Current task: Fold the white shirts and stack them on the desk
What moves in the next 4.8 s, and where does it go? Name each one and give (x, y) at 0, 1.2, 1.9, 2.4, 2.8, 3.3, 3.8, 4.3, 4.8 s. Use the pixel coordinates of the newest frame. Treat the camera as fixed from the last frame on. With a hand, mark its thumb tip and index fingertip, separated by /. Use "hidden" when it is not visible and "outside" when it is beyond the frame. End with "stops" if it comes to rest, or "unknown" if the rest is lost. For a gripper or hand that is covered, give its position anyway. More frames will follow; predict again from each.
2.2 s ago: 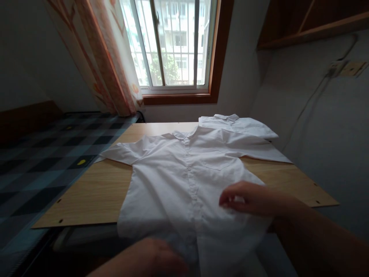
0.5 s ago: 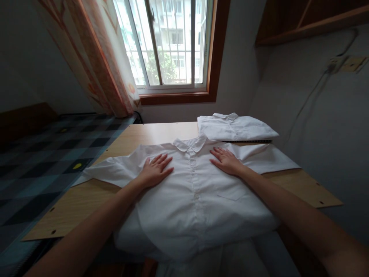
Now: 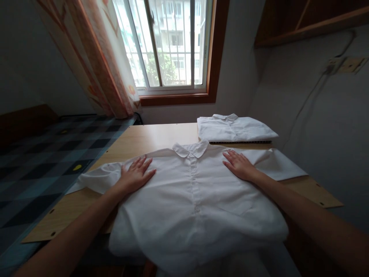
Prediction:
left hand: (153, 170)/(151, 160) (175, 139)/(173, 141) (180, 146)/(180, 144) (185, 156)/(185, 150) (186, 156)/(186, 150) (186, 156)/(185, 150) (186, 157)/(186, 150) (199, 162)/(199, 155) (200, 166)/(199, 155)
right hand: (224, 163)/(224, 154) (205, 140)/(205, 139) (204, 142)/(208, 142) (207, 146)/(210, 145) (219, 147)/(224, 149) (204, 151)/(201, 153) (204, 154)/(198, 152) (199, 153)/(197, 149) (198, 153)/(197, 147)

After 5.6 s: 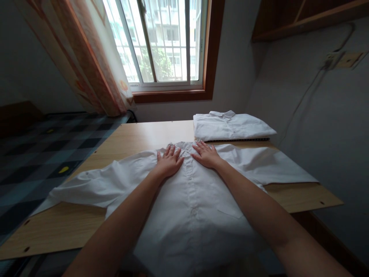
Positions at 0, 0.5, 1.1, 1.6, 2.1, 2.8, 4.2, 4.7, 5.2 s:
white long-sleeved shirt: (193, 196) (192, 196) (192, 199) (191, 199) (193, 200) (191, 206) (198, 192) (208, 194) (207, 203)
left hand: (183, 157)/(180, 150) (179, 155)/(172, 145) (154, 147)/(150, 155) (171, 150)/(167, 154) (178, 149)/(180, 152) (186, 164)/(191, 152) (177, 138)/(176, 143) (202, 157)/(197, 161) (192, 146)/(193, 149)
right hand: (192, 154)/(193, 146) (195, 152)/(194, 146) (194, 149)/(190, 148) (184, 153)/(184, 157) (179, 161)/(183, 162) (178, 213)/(176, 205) (233, 134)/(227, 132) (239, 139)/(234, 138) (213, 169)/(208, 151)

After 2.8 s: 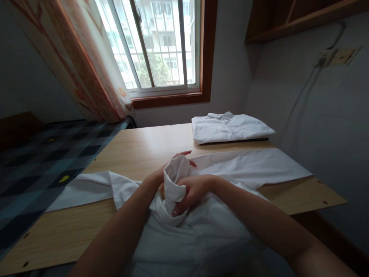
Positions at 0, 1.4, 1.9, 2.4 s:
white long-sleeved shirt: (193, 212) (198, 197) (210, 198) (209, 208)
left hand: (186, 168)/(191, 156) (175, 144)/(174, 148) (202, 161)/(197, 165) (191, 151)/(192, 152)
right hand: (179, 220)/(177, 212) (232, 137)/(225, 134) (238, 141)/(233, 140) (213, 173)/(207, 155)

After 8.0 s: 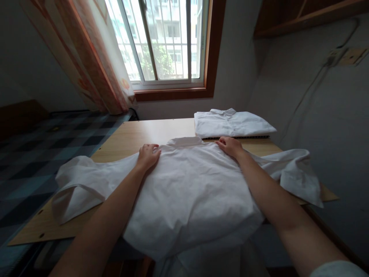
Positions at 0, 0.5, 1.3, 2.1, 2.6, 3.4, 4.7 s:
white long-sleeved shirt: (193, 194) (193, 194) (197, 178) (199, 187) (193, 190) stops
left hand: (159, 150)/(158, 146) (154, 150)/(151, 150) (147, 122)/(146, 119) (176, 156)/(172, 148) (173, 160)/(171, 151) (165, 157)/(163, 149) (174, 148)/(169, 141)
right hand: (216, 142)/(220, 145) (225, 144)/(226, 145) (226, 111)/(226, 107) (196, 165)/(196, 154) (193, 163)/(194, 152) (216, 154)/(217, 146) (210, 148)/(211, 141)

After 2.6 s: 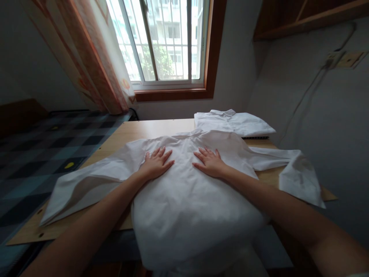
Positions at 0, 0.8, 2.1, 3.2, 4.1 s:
white long-sleeved shirt: (193, 191) (195, 191) (194, 191) (195, 189) (198, 184)
left hand: (174, 161)/(171, 151) (166, 157)/(163, 150) (174, 149)/(170, 141) (157, 142)/(156, 141) (177, 150)/(174, 142)
right hand: (193, 164)/(194, 153) (216, 155)/(217, 147) (210, 149)/(212, 142) (233, 135)/(233, 134) (219, 135)/(218, 128)

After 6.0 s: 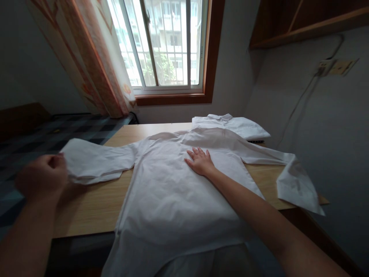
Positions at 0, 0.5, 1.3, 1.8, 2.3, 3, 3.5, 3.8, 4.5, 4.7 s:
white long-sleeved shirt: (184, 191) (187, 192) (189, 192) (189, 192) (190, 192) stops
left hand: (62, 148)/(59, 152) (188, 163)/(185, 171) (143, 162)/(150, 152) (160, 169)/(165, 155) (159, 165)/(167, 154) (167, 165)/(169, 154) (160, 164)/(166, 151) (154, 165)/(163, 153) (163, 170)/(163, 157) (169, 174)/(167, 158)
right hand: (185, 159)/(188, 151) (203, 149)/(198, 146) (196, 156)/(194, 156) (221, 152)/(217, 152) (198, 154)/(197, 150) (206, 141)/(207, 143) (255, 154)/(259, 152) (272, 168)/(267, 163) (249, 173)/(246, 173) (203, 171)/(201, 164)

